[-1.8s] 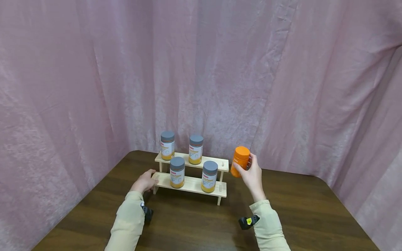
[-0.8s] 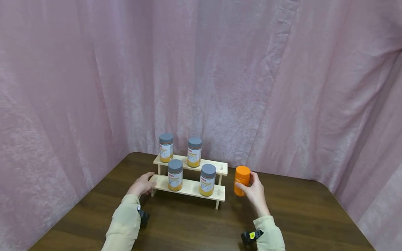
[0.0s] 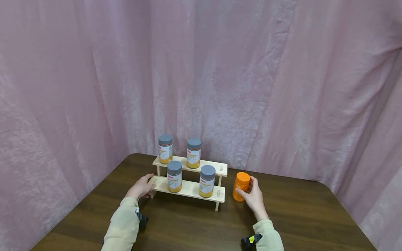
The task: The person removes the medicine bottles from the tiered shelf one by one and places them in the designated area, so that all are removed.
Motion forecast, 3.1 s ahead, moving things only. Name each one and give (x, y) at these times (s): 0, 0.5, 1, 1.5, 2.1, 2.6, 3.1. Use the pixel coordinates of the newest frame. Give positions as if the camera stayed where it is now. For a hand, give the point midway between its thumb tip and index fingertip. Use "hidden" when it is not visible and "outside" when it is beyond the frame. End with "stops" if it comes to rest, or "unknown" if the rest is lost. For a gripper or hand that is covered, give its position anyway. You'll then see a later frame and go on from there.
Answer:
right hand: (241, 183) (245, 181) (248, 173) (246, 170) (229, 158) (208, 151) (196, 141)

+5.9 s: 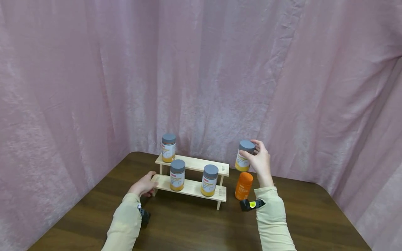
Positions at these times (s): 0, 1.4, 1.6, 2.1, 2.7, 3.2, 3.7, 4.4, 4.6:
gray-capped medicine bottle with white and yellow label: (244, 155) (264, 175) (264, 181) (268, 188) (268, 190) stops
right hand: (244, 145) (265, 164) (266, 170) (269, 177) (268, 180) (266, 183) (269, 178) (262, 167) (249, 162)

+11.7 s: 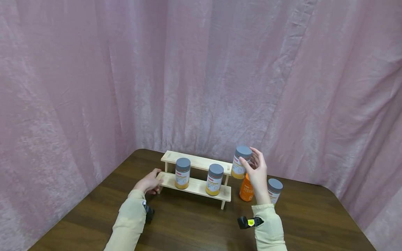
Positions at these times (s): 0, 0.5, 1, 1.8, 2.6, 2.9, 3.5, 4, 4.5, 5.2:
gray-capped medicine bottle with white and yellow label: (241, 162) (249, 168) (260, 169) (282, 172) (307, 184) (309, 188) (301, 194) (295, 198) (295, 198) (295, 195)
right hand: (243, 152) (250, 157) (263, 159) (285, 163) (309, 175) (311, 180) (302, 186) (297, 190) stops

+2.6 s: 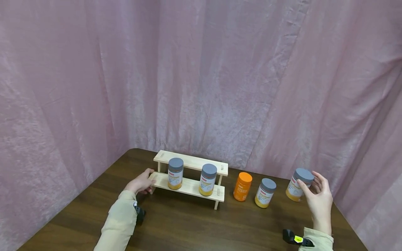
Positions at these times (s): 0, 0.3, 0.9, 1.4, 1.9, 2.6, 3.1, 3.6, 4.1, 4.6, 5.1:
gray-capped medicine bottle with white and yellow label: (299, 185) (301, 189) (293, 195) (288, 199) stops
right hand: (302, 175) (304, 180) (296, 186) (290, 190) (290, 191) (293, 189) (294, 182) (275, 170) (256, 166) (234, 168) (216, 175)

